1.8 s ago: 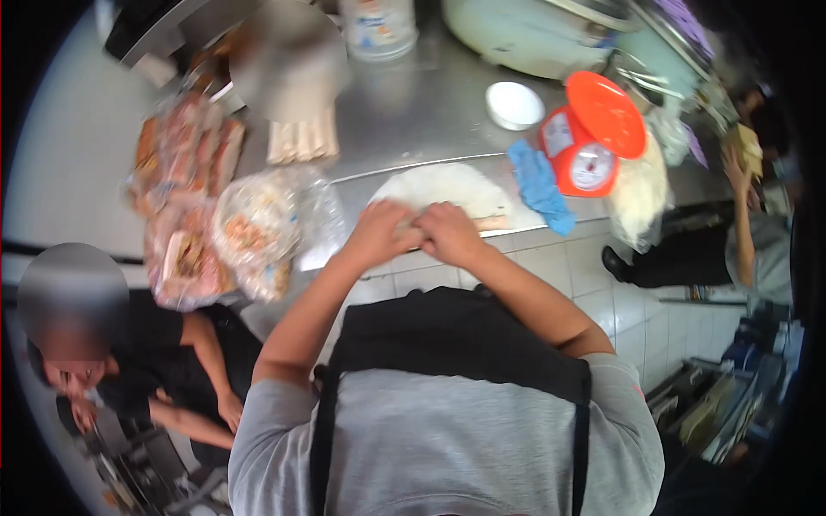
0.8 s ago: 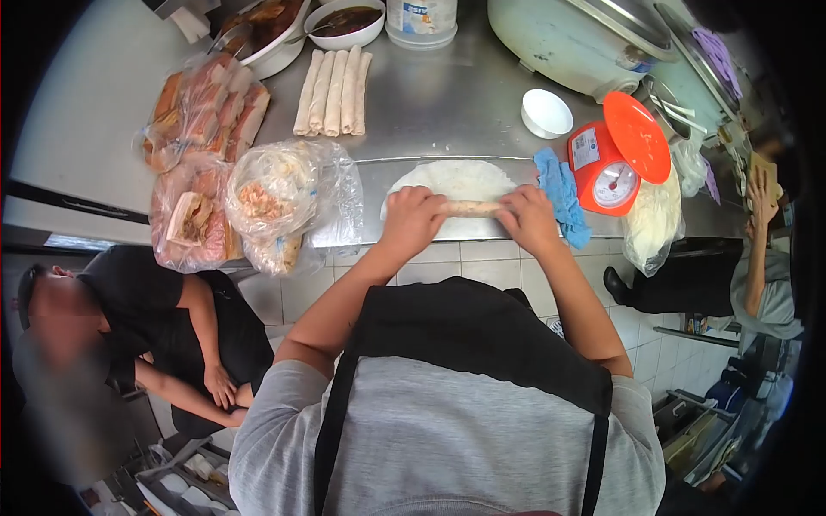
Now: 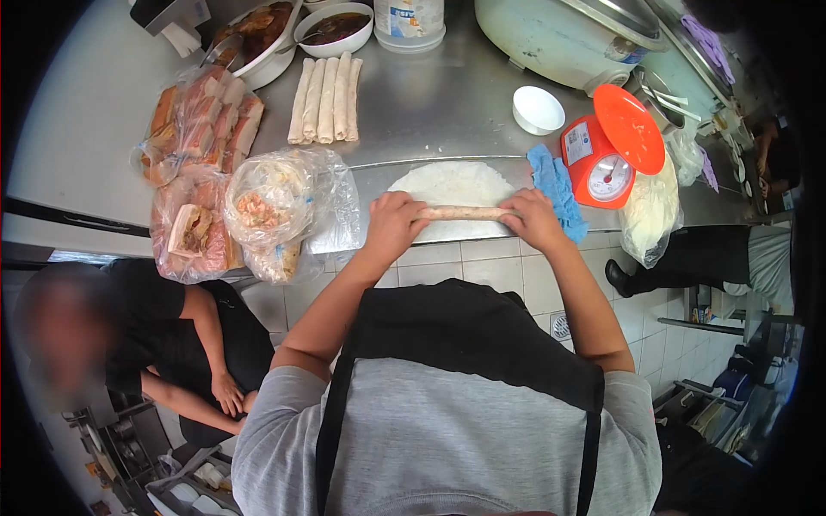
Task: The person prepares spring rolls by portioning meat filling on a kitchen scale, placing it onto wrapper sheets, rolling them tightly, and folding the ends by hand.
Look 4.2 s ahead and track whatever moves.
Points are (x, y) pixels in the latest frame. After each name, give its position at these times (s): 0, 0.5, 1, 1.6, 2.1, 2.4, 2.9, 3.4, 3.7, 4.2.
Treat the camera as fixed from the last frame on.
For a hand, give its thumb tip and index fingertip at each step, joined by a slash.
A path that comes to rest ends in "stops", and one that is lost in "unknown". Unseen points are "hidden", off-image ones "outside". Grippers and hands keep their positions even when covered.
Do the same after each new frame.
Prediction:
left hand: (424, 221)/(424, 205) (423, 200)/(421, 189) (453, 209)/(454, 198) (451, 211)/(451, 197) (442, 207)/(438, 194) (437, 207)/(434, 195) (435, 209)/(433, 196) (421, 212)/(418, 197) (411, 214)/(407, 198) (448, 219)/(449, 195)
right hand: (505, 220)/(506, 209) (479, 213)/(479, 197) (464, 211)/(466, 196) (464, 213)/(464, 196) (481, 212)/(482, 195) (484, 210)/(485, 195) (493, 216)/(494, 200) (495, 216)/(496, 200) (501, 219)/(504, 204) (512, 145)/(527, 121)

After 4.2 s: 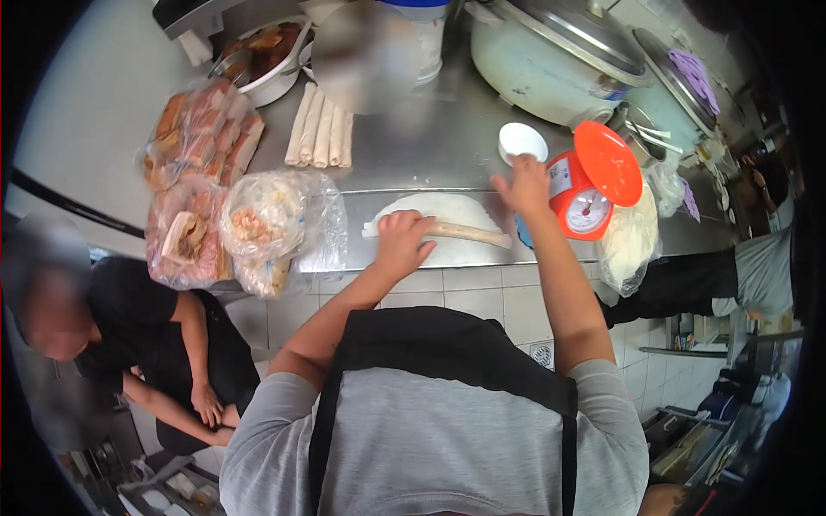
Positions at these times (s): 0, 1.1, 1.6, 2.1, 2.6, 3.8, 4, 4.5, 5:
spring roll in white wrapper: (440, 227) (439, 227) (447, 227) (448, 226) (436, 225) (439, 228) (435, 228) (405, 227) (423, 228)
left hand: (431, 247)/(433, 224) (430, 241)/(436, 223) (429, 239)/(436, 223) (431, 241)/(438, 224) (428, 238)/(435, 223) (428, 238)/(434, 223) (406, 236)/(409, 220) (383, 237)/(375, 223) (381, 236)/(374, 224)
right hand: (495, 179)/(511, 156) (503, 217)/(471, 210) (492, 201)/(474, 189) (509, 156)/(516, 142) (453, 230)/(446, 206) (490, 180)/(498, 157) (500, 160)/(513, 146) (427, 234)/(423, 199) (466, 188)/(472, 156)

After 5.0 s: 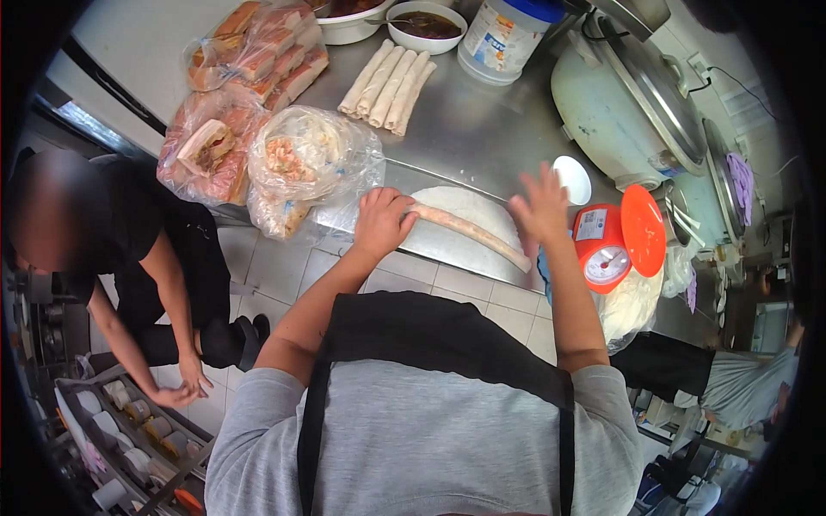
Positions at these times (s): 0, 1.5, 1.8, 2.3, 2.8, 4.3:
spring roll in white wrapper: (457, 223) (472, 229) (478, 232) (483, 223) (481, 210) (456, 216)
left hand: (413, 216)/(411, 202) (441, 233)/(448, 207) (451, 233)/(460, 219) (450, 213)/(451, 201) (466, 214)/(470, 204) (462, 243)/(459, 248)
right hand: (510, 201)/(525, 174) (496, 255)/(508, 223) (504, 258)/(508, 245) (517, 236)/(522, 224) (493, 222)/(494, 210) (468, 237)/(471, 215)

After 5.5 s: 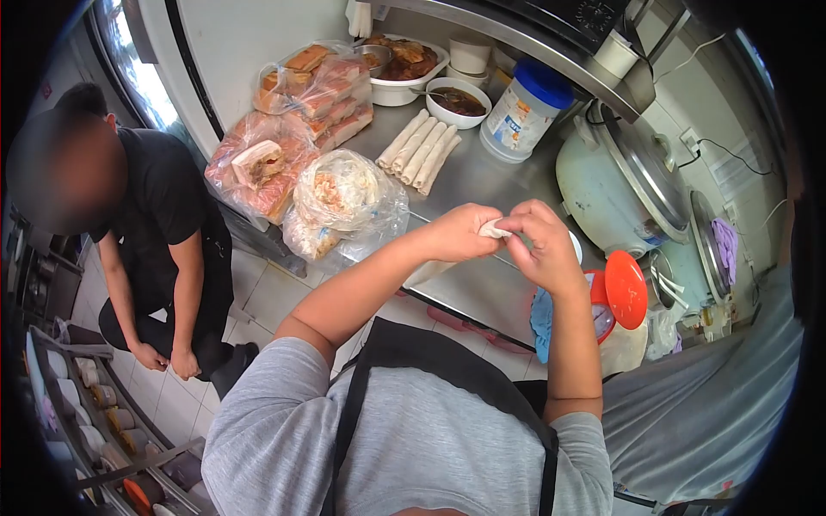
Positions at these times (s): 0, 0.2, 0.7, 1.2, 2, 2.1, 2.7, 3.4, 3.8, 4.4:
spring roll in white wrapper: (454, 254) (481, 223) (477, 232) (498, 267) (519, 257) (517, 249) (544, 280) (545, 275) (519, 259) (533, 270)
left hand: (499, 247)/(499, 244) (491, 227)/(489, 219) (498, 235)/(494, 226) (527, 253)/(522, 253) (548, 196)/(547, 210) (525, 179)/(531, 194) (563, 287)/(568, 265) (558, 288)/(554, 285) (546, 262)/(551, 254) (543, 281)/(543, 270)
right hand: (509, 238)/(500, 223) (492, 224)/(495, 219) (503, 241)/(497, 231) (533, 263)/(527, 248) (492, 307)/(496, 289) (505, 309)/(509, 292) (566, 269)/(575, 241) (563, 278)/(561, 266) (552, 265)/(554, 259) (551, 275)/(550, 267)

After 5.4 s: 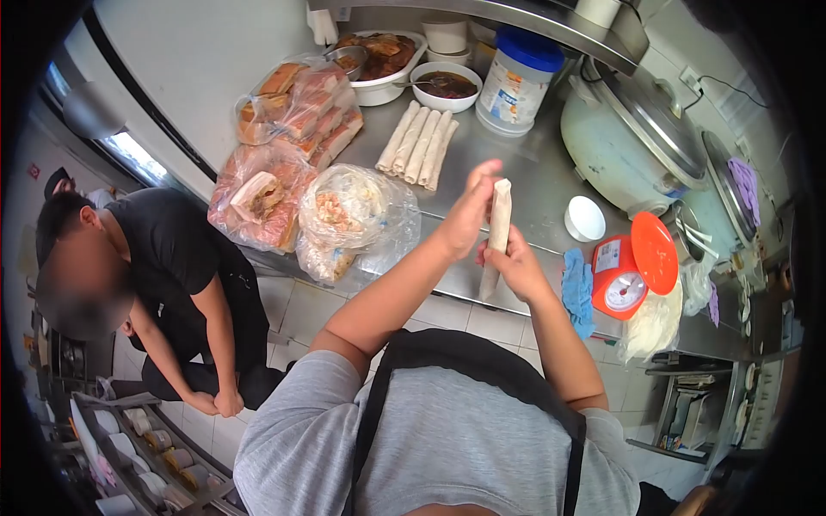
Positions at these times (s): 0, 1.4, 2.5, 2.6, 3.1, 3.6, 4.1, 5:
clear plastic bag of meat filling: (343, 206) (347, 204) (350, 208) (344, 209) (345, 223) (337, 222) (351, 219) (341, 231)
left hand: (483, 174)/(502, 165) (321, 215)/(297, 201) (295, 214)/(317, 195) (301, 221)/(313, 206) (316, 244)/(318, 237) (305, 230)/(305, 221) (319, 228)/(314, 211) (313, 223)/(308, 209)
right hand: (484, 250)/(487, 224) (403, 229)/(398, 220) (526, 270)/(523, 252) (490, 260)/(485, 240) (374, 270)/(361, 257) (331, 243)/(326, 213) (337, 242)/(334, 235) (371, 240)/(368, 222)

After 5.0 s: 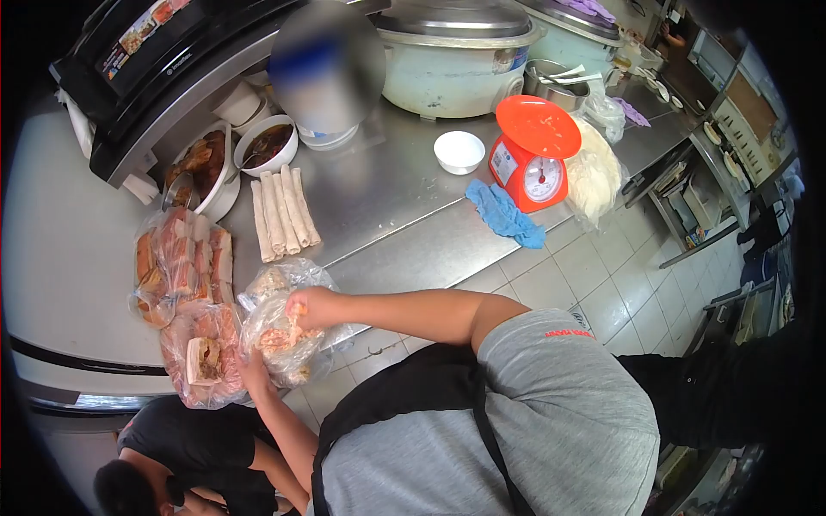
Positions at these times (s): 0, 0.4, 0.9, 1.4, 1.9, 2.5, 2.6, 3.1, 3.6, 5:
handful of pink meat filling: (296, 308) (365, 208) (554, 117) (538, 126) stops
small clump of pink meat filling: hidden hidden hidden hidden hidden hidden hidden (311, 312) (396, 194) (563, 136)
right hand: (301, 326)/(287, 315) (366, 192)/(355, 186) (550, 116)/(546, 100) (513, 90)/(516, 90) (300, 303)/(293, 297) (304, 335)/(289, 304) (306, 335)/(286, 309) (314, 321)/(315, 317) (397, 188)/(381, 190) (370, 254)/(363, 250)

